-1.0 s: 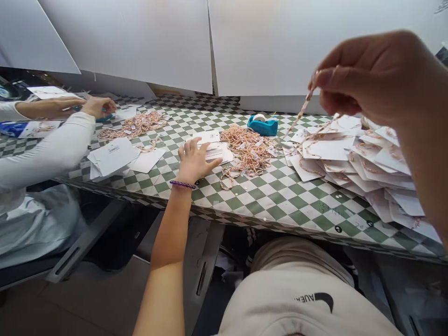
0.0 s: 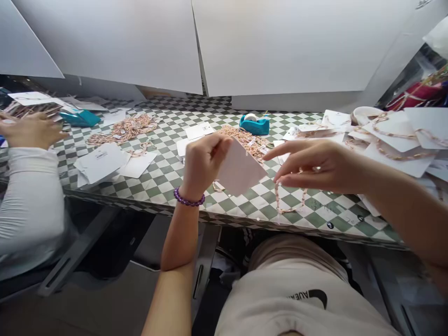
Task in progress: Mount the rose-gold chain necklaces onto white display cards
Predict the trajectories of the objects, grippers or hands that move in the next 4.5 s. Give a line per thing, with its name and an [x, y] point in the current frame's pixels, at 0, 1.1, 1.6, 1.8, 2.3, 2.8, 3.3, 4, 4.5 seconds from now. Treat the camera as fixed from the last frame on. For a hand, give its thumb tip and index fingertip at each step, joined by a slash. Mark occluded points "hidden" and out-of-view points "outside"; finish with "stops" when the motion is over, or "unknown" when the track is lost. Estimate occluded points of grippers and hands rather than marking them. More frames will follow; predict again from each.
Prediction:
white display card: [239, 168] [282, 163] [259, 145] [245, 144] [242, 151] [257, 156] [276, 178] [270, 181] [282, 182]
rose-gold chain necklace: [283, 202] [283, 192] [280, 195] [283, 195] [272, 200] [279, 181] [267, 186] [267, 186] [272, 192]
left hand: [230, 138]/[230, 151] [247, 154]/[255, 149] [246, 150]/[246, 140] [229, 146]/[231, 131] [233, 153]/[232, 139] [244, 157]/[242, 145] [256, 165]/[269, 163] [258, 162]/[263, 166] [262, 166]/[273, 166]
right hand: [282, 181]/[279, 178] [298, 166]/[293, 166] [297, 164]/[294, 165] [300, 179]/[298, 181] [269, 193]/[272, 196] [288, 156]/[287, 156] [261, 110]/[263, 110] [281, 159]/[278, 150] [285, 179]/[289, 170]

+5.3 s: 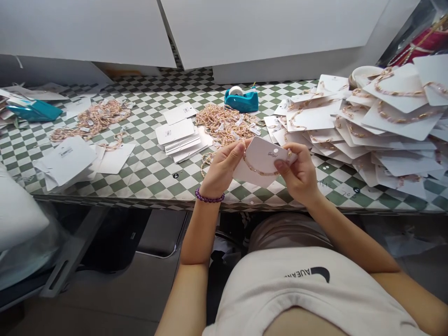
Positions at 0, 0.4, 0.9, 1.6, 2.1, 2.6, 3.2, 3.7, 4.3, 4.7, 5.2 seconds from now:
white display card: [260, 162] [263, 162] [269, 160] [270, 158] [263, 143] stops
rose-gold chain necklace: [260, 173] [261, 172] [264, 171] [268, 171] [264, 167] [262, 164] [263, 163] stops
left hand: [244, 142]/[259, 145] [246, 145]/[259, 153] [253, 145]/[250, 160] [263, 156]/[264, 151] [245, 141]/[245, 136] [241, 141]/[244, 134] [244, 142]/[245, 136] [247, 142]/[246, 137] stops
right hand: [276, 162]/[280, 151] [278, 162]/[282, 151] [281, 162]/[286, 149] [281, 158]/[287, 145] [292, 151]/[292, 136] [288, 145]/[291, 131] [288, 144]/[291, 141] [288, 143]/[290, 143] [284, 141]/[284, 141] [284, 145]/[279, 144] [287, 143]/[282, 140]

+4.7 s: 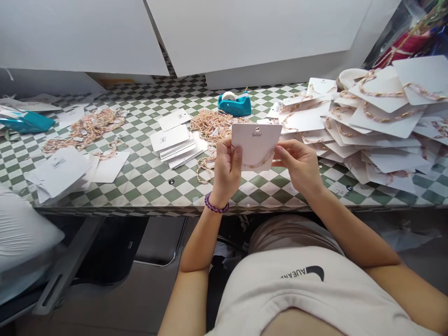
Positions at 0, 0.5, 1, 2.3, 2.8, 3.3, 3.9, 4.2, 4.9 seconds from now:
white display card: [255, 146] [255, 146] [254, 145] hidden [279, 137] [276, 144] [272, 150] [274, 151] [279, 149]
rose-gold chain necklace: [257, 165] [258, 164] [257, 163] [273, 193] [292, 149] [286, 154] [284, 165] [283, 168] [289, 168]
left hand: [241, 148]/[239, 142] [240, 148]/[238, 142] [240, 147]/[237, 141] [242, 157]/[245, 167] [283, 186]/[281, 178] [264, 164]/[256, 174] [272, 172]/[264, 172] [270, 168]/[265, 169] [274, 168]/[265, 170]

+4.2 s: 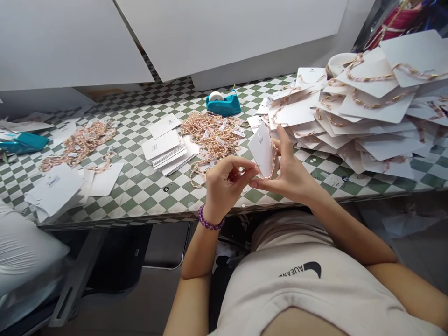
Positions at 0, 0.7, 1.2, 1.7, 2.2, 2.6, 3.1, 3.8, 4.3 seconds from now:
white display card: [262, 149] [266, 147] [259, 162] [246, 149] [258, 151] [304, 130] [330, 127] [301, 140] [292, 149]
rose-gold chain necklace: [271, 166] [277, 166] [272, 180] [251, 167] [268, 169] [300, 150] [305, 145] [303, 169] [298, 178]
left hand: [258, 168]/[253, 170] [261, 168]/[253, 170] [262, 185]/[254, 182] [232, 154]/[227, 153] [250, 165]/[243, 168] [271, 187]/[271, 177] [247, 171]/[246, 171] [247, 193]/[271, 194] [253, 177]/[253, 147]
right hand: [249, 186]/[278, 120] [248, 181]/[290, 117] [248, 203]/[278, 125] [252, 190]/[265, 132] [246, 194]/[281, 124] [321, 172]/[282, 117] [333, 168]/[299, 103] [342, 151]/[285, 128] [327, 158]/[265, 144]

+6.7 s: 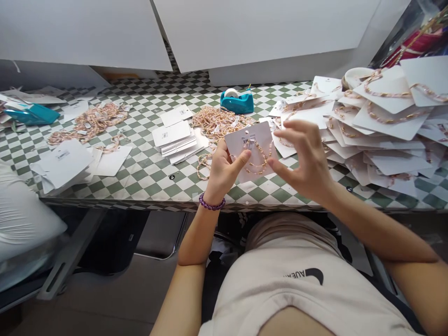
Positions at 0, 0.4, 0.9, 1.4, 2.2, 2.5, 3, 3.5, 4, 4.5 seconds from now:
white display card: [252, 152] [266, 170] [275, 187] [274, 180] [279, 188] stops
rose-gold chain necklace: [258, 161] [273, 172] [275, 187] [274, 181] [277, 180] [274, 182] [274, 183] [276, 183] [275, 183] [272, 181]
left hand: [254, 150]/[242, 138] [261, 172]/[257, 157] [270, 176]/[266, 172] [263, 167]/[259, 167] [275, 192]/[291, 156] [274, 193]/[283, 165] [276, 189]/[272, 178] [277, 189]/[268, 186] [272, 184]/[267, 187] [273, 185]/[276, 175]
right hand: [266, 158]/[267, 133] [287, 170]/[273, 172] [299, 178]/[279, 184] [292, 190]/[280, 182] [285, 187]/[279, 184] [286, 187]/[280, 186] [281, 192]/[279, 185] [282, 191]/[282, 186] [281, 190]/[278, 183] [280, 186]/[277, 184]

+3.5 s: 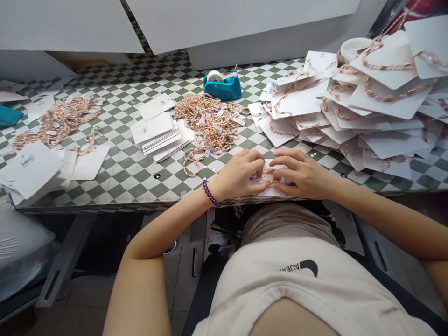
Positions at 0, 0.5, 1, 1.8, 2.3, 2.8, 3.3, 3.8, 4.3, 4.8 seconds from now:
left hand: [269, 182]/[260, 179] [264, 177]/[258, 180] [264, 177]/[267, 167] [265, 178]/[265, 169] [266, 176]/[261, 179] [266, 177]/[259, 179] [263, 177]/[261, 173] [262, 175]/[258, 177] stops
right hand: [274, 183]/[274, 178] [274, 183]/[270, 175] [271, 179]/[268, 177] [269, 179]/[266, 176] [270, 177]/[266, 168] [269, 176]/[272, 176] [271, 180]/[267, 179] [271, 181]/[266, 179] [221, 74]/[225, 71] [217, 74]/[230, 75]

